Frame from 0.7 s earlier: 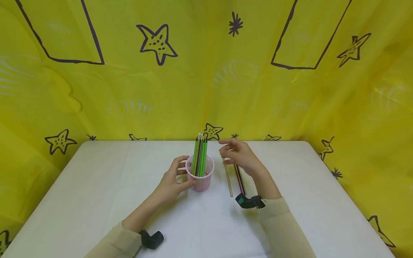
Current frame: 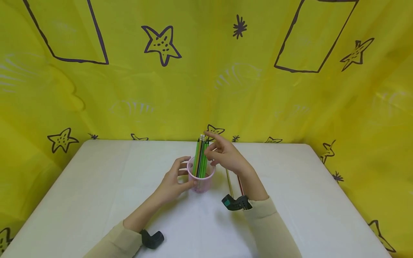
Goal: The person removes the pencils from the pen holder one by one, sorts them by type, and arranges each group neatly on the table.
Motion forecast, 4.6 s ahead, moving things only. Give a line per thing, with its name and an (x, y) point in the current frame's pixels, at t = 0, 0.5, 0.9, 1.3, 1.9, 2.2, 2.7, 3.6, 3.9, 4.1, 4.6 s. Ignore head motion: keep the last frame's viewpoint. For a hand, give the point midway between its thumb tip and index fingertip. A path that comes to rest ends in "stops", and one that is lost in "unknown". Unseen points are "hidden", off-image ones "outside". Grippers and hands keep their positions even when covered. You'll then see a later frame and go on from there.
dark blue striped pencil: (201, 157) (201, 157) (201, 157) (197, 158) (197, 158) (198, 157) (204, 154) (219, 149) (224, 147) (227, 145) (233, 142)
right hand: (209, 142) (210, 143) (208, 144) (202, 152) (200, 157) (202, 155) (207, 149) (227, 138) (234, 136) (237, 134) (243, 132)

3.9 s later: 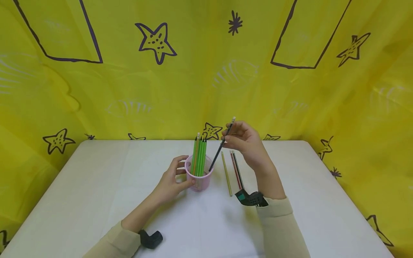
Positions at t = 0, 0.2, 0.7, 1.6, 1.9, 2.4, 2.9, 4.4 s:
dark blue striped pencil: (221, 145) (224, 143) (230, 140) (237, 141) (238, 143) (236, 148) (236, 152) (232, 165)
right hand: (231, 133) (234, 132) (240, 130) (246, 129) (246, 131) (243, 135) (241, 138) (234, 150)

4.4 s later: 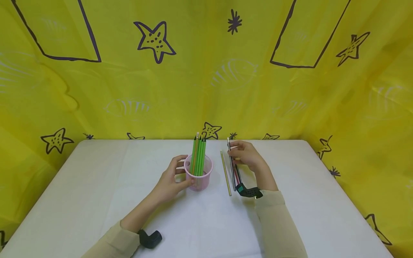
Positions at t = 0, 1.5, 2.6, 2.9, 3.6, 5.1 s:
dark blue striped pencil: (232, 164) (228, 173) stops
right hand: (233, 149) (231, 152) (212, 140) (203, 141) (203, 143) (192, 155)

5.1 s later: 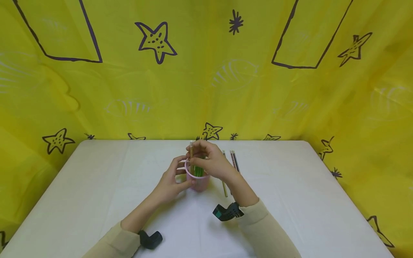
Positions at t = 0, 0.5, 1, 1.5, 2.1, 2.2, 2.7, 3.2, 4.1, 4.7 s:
yellow pencil with eraser: (192, 158) (198, 153) (205, 150) (212, 147) (222, 143) (224, 143) (231, 139) (235, 139) (240, 138) (245, 139)
right hand: (193, 156) (200, 150) (208, 144) (217, 138) (230, 132) (233, 131) (240, 130) (243, 129) (249, 127) (252, 126)

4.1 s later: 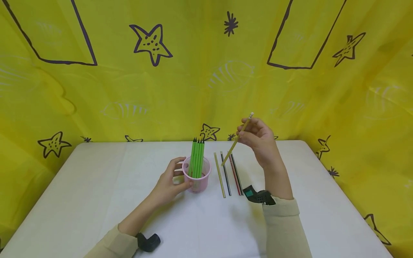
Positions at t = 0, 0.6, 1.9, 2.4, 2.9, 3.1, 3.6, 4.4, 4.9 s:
yellow pencil with eraser: (237, 139) (242, 141) (247, 142) (246, 144) (248, 146) (248, 147) (248, 152) (245, 157) (245, 158)
right hand: (245, 128) (249, 127) (251, 127) (252, 128) (253, 129) (252, 131) (251, 134) (249, 140) (248, 142)

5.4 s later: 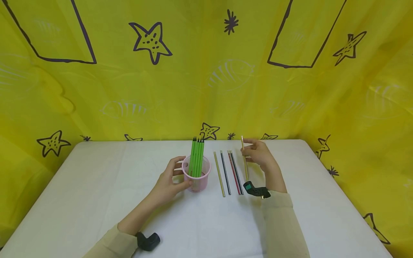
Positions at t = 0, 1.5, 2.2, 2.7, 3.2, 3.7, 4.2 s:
yellow pencil with eraser: (245, 161) (243, 168) (236, 168) stops
pink pen holder: (197, 175) (197, 175) (197, 175) (197, 175) (195, 174) (189, 174) (187, 174)
green pencil: hidden hidden (192, 157) (192, 157) (190, 158) (181, 156) (180, 157)
right hand: (247, 146) (244, 152) (243, 152) (222, 158) (206, 172) (198, 167) (194, 169)

